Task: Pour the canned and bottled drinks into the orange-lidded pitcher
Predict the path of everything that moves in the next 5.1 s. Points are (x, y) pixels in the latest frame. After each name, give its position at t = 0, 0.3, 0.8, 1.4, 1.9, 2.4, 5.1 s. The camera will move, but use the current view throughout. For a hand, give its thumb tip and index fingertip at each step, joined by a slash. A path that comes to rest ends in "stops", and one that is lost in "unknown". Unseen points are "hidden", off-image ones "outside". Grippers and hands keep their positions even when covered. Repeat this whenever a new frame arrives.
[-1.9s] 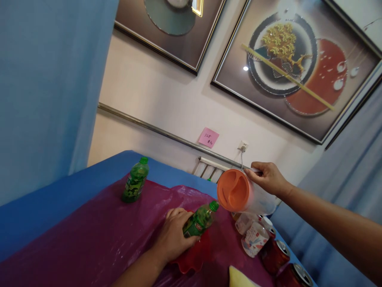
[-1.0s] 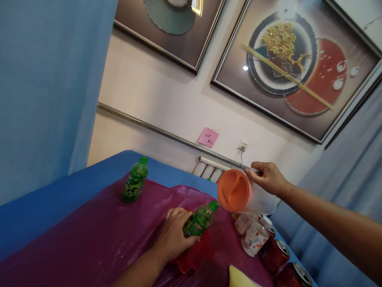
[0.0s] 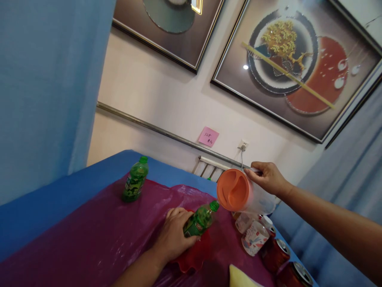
clear pitcher with orange lid: (246, 194) (245, 194) (236, 199) (221, 203) stops
green plastic bottle: (201, 221) (200, 221) (195, 221) (195, 218) (196, 222) (237, 232) (270, 255)
green plastic bottle: (136, 179) (136, 179) (136, 179) (136, 179) (136, 179) (136, 179) (144, 169)
left hand: (195, 239)/(197, 221) (195, 239)/(196, 221) (195, 230)/(194, 211) (196, 226)/(193, 208) (198, 232)/(197, 211) (201, 230)/(200, 209) (161, 176)/(150, 176)
right hand: (244, 171)/(260, 177) (244, 172)/(260, 178) (250, 173)/(257, 187) (247, 198)/(240, 208) (203, 248)/(220, 213) (236, 233)/(245, 216) unknown

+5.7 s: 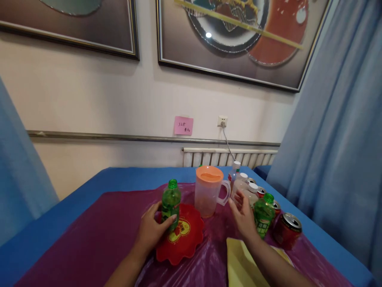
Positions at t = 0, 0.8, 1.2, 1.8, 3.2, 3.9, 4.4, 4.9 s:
clear pitcher with orange lid: (208, 191) (212, 181) (215, 174) (210, 176) (208, 174) stops
green plastic bottle: (171, 206) (175, 212) (176, 215) (177, 216) stops
left hand: (174, 213)/(168, 202) (176, 225)/(171, 209) (177, 229)/(172, 210) (178, 231)/(174, 211) (178, 234)/(175, 213) stops
right hand: (231, 199)/(235, 191) (220, 155)/(229, 166) (212, 151)/(227, 156) (205, 154)/(220, 157) (202, 155)/(217, 156) stops

